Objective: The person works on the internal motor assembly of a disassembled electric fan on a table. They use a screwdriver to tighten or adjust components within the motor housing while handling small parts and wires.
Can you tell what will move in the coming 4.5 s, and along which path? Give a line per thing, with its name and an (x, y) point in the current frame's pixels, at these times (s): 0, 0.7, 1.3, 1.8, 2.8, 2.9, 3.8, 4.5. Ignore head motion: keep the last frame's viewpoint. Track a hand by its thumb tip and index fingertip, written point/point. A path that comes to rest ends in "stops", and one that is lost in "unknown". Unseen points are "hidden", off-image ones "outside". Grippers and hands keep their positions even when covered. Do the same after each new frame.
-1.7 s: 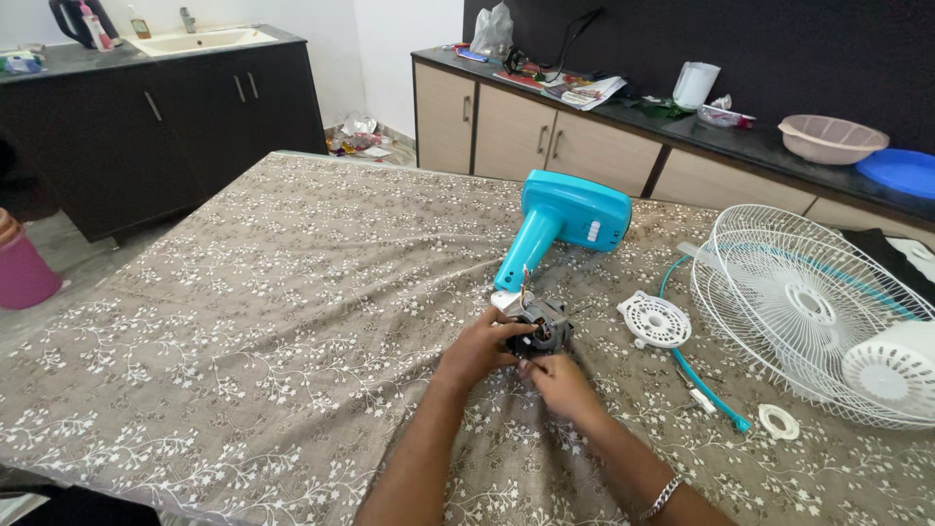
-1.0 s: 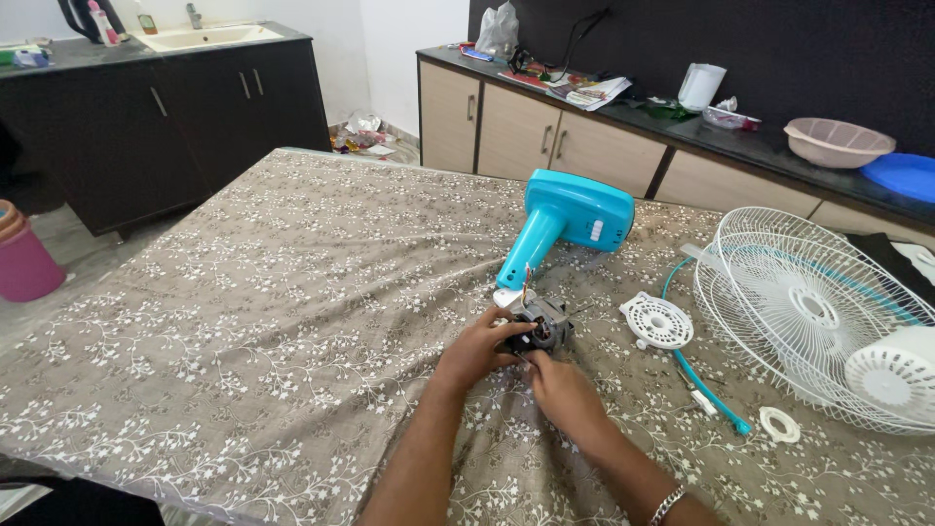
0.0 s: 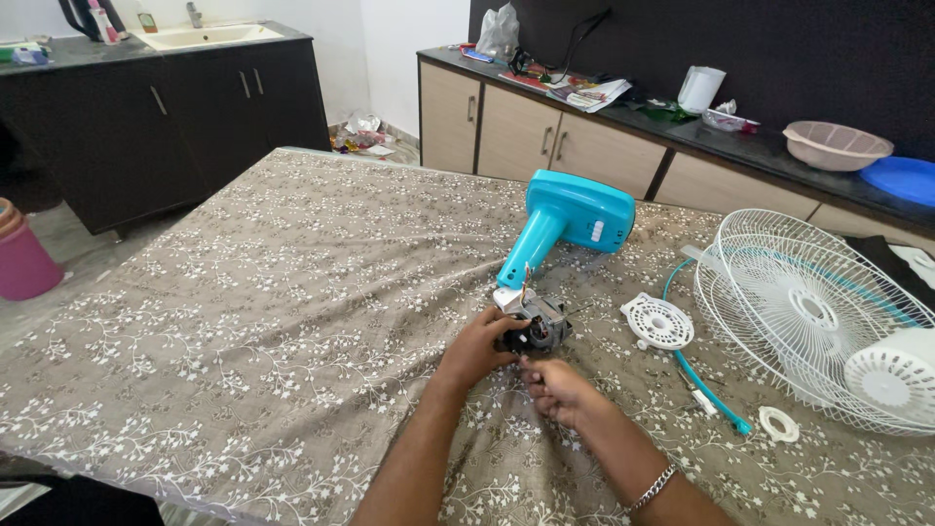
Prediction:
grey and black fan motor: (538, 327) (550, 322) (565, 314) (562, 314) (567, 320) stops
green-handled screwdriver: (526, 361) (604, 350) (605, 365) (607, 379) stops
left hand: (515, 363)/(526, 320) (516, 336)/(511, 315) (524, 332)/(514, 311) (527, 335)/(523, 317) (492, 304)/(504, 311) (498, 308)/(502, 310) (519, 322)/(515, 317) (575, 365)/(576, 354)
right hand: (526, 358)/(534, 372) (596, 350)/(602, 340) (597, 368)/(598, 362) (643, 352)/(646, 347) (661, 370)/(666, 364) (666, 364)/(666, 361) (625, 365)/(624, 354) (586, 374)/(585, 359)

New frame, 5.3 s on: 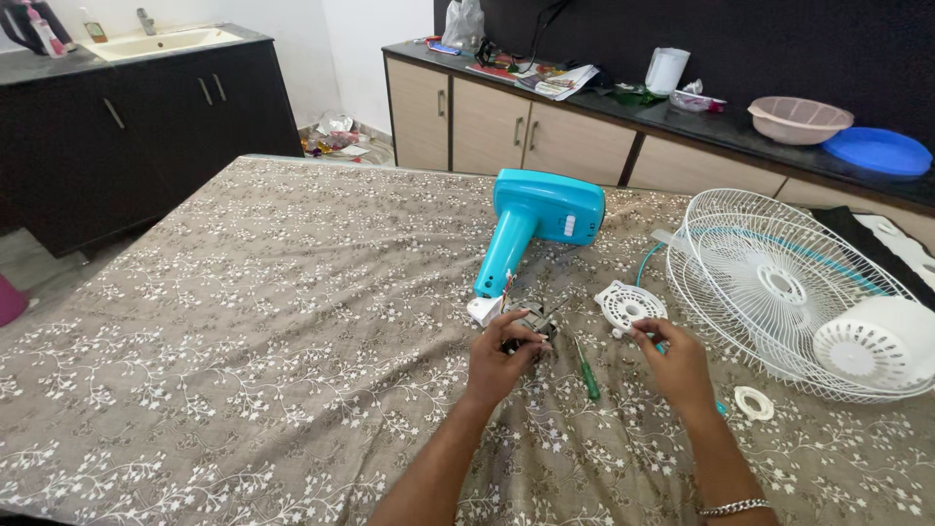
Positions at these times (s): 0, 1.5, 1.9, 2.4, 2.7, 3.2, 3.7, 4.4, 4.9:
left hand: (537, 344)/(527, 311) (526, 333)/(526, 314) (526, 334)/(529, 322) (528, 335)/(529, 324) (527, 334)/(529, 325) (533, 338)/(533, 329) (544, 350)/(541, 339) (550, 353)/(545, 344) (551, 356)/(544, 346)
right hand: (633, 334)/(635, 327) (642, 356)/(628, 349) (660, 337)/(662, 333) (644, 362)/(651, 355) (650, 363)/(645, 359) (608, 348)/(602, 346) (571, 362)/(563, 344) (571, 359)/(569, 355) (572, 364)/(573, 348)

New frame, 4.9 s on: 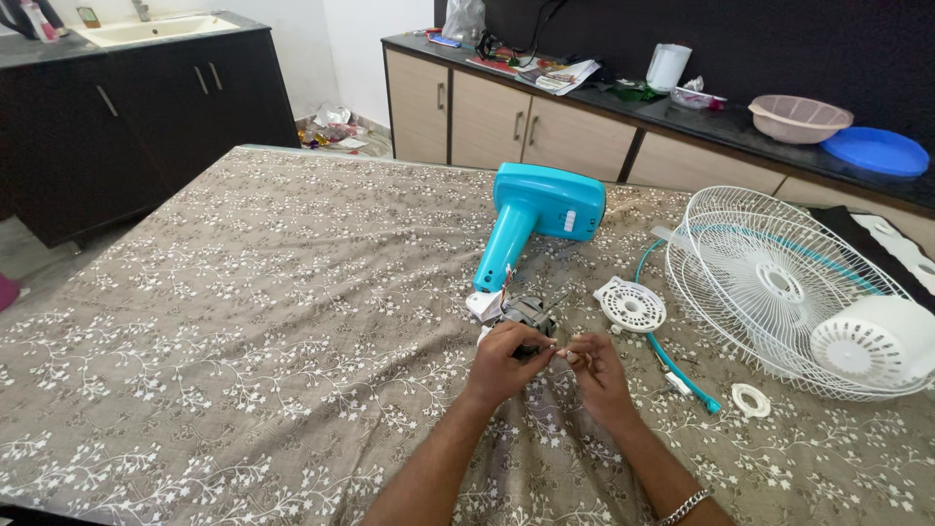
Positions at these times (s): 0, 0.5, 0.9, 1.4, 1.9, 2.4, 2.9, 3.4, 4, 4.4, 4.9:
left hand: (553, 352)/(545, 342) (553, 353)/(543, 338) (557, 354)/(547, 330) (556, 352)/(545, 326) (568, 360)/(547, 331) (556, 347)/(540, 328) (553, 347)/(540, 330) (552, 347)/(541, 331) (567, 366)/(562, 348) (570, 368)/(561, 353) (571, 371)/(557, 356)
right hand: (572, 360)/(574, 344) (576, 361)/(575, 340) (577, 355)/(572, 340) (573, 351)/(566, 340) (608, 337)/(603, 322) (637, 356)/(629, 341) (630, 359)/(620, 348) (623, 361)/(617, 344) (580, 360)/(576, 351) stops

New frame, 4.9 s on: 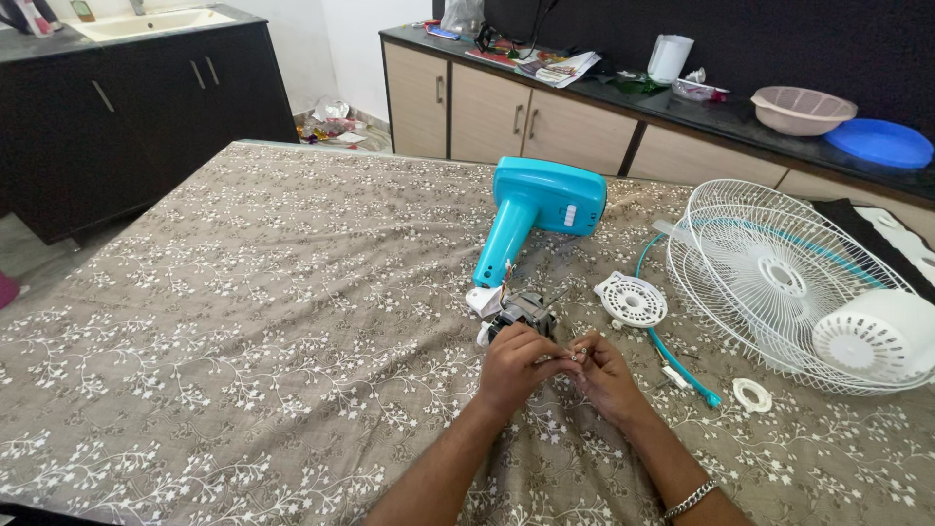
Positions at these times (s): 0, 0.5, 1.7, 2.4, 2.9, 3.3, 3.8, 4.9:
left hand: (572, 367)/(558, 352) (571, 362)/(549, 352) (571, 357)/(565, 348) (555, 350)/(556, 338) (551, 346)/(550, 334) (554, 346)/(554, 335) (548, 339)/(548, 329) (461, 283)/(449, 276)
right hand: (585, 357)/(578, 351) (627, 339)/(624, 331) (604, 337)/(603, 339) (573, 343)/(571, 342) (570, 344)/(565, 337) (593, 338)/(586, 325) (607, 338)/(602, 324) (602, 322)/(601, 337)

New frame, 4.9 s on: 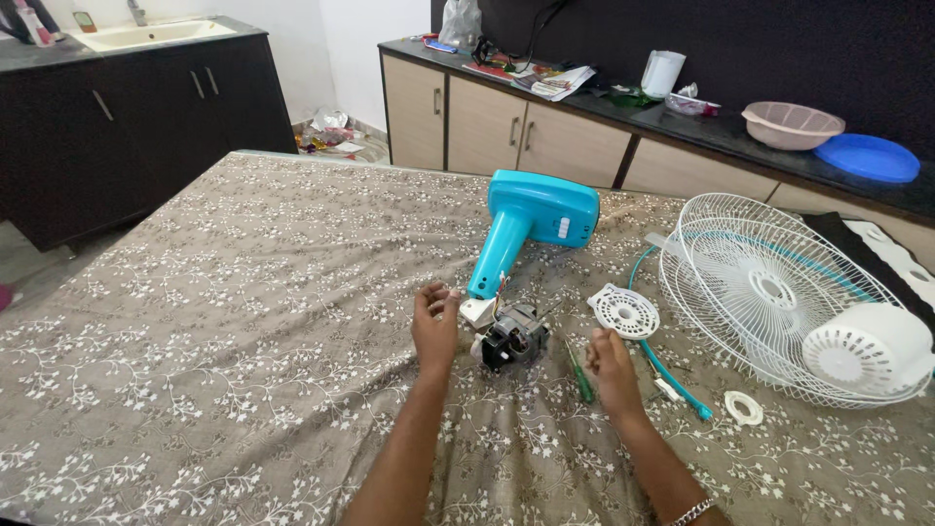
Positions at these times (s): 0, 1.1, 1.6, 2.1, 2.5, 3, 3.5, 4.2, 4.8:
teal fan base with stand: (527, 218) (493, 226) (467, 217) (463, 223) (424, 235) (366, 278) (347, 300) stops
grey and black fan motor: (513, 339) (482, 359) (495, 361) (505, 360) (512, 356) (518, 339) (517, 328) stops
left hand: (458, 296)/(446, 288) (468, 278)/(468, 287) (457, 271)/(449, 278) (454, 275)/(453, 281) (453, 290)/(452, 294) (452, 311)/(440, 309) (441, 317)/(433, 316) (467, 354)/(480, 361) (504, 368)/(506, 335)
right hand: (598, 335)/(597, 350) (473, 346)/(498, 325) (485, 351)/(510, 323) (491, 349)/(518, 321) (498, 345)/(531, 320) (502, 336)/(520, 296) (522, 289)/(526, 289) (542, 321)/(536, 309) (540, 335)/(535, 322)

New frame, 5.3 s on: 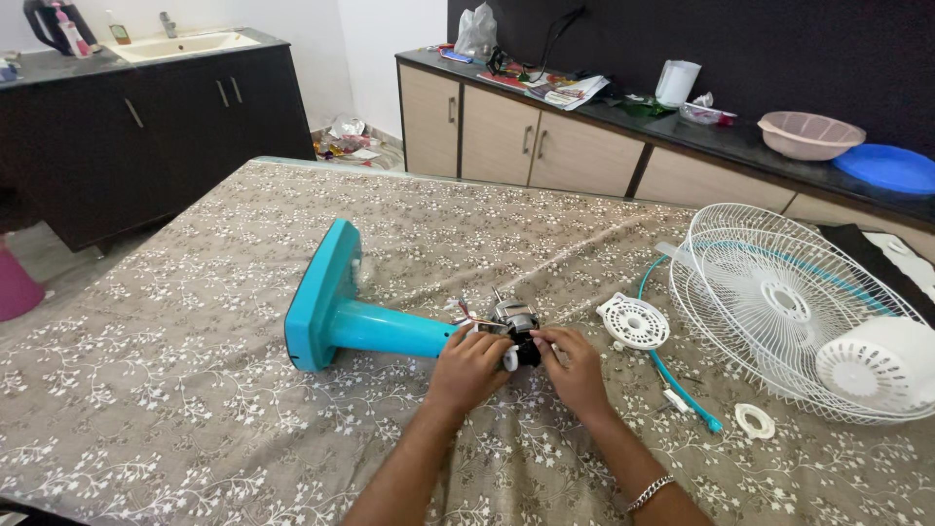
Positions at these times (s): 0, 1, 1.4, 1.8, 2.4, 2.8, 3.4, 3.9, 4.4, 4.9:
green-handled screwdriver: hidden hidden hidden (586, 385) (571, 320) (545, 345) (545, 350) (538, 347) (529, 341) (519, 342)
left hand: (507, 372)/(509, 343) (508, 367)/(504, 338) (510, 367)/(506, 336) (505, 359)/(504, 334) (510, 361)/(503, 330) (511, 356)/(501, 322) (511, 360)/(502, 325) (510, 359)/(512, 318) stops
right hand: (538, 343)/(534, 331) (519, 336)/(520, 328) (536, 320)/(545, 315) (574, 384)/(589, 369) (565, 322)/(566, 310) (534, 347)/(541, 331) (536, 349)/(541, 336) (535, 350)/(536, 332) (533, 354)/(530, 338) (521, 364)/(517, 351)

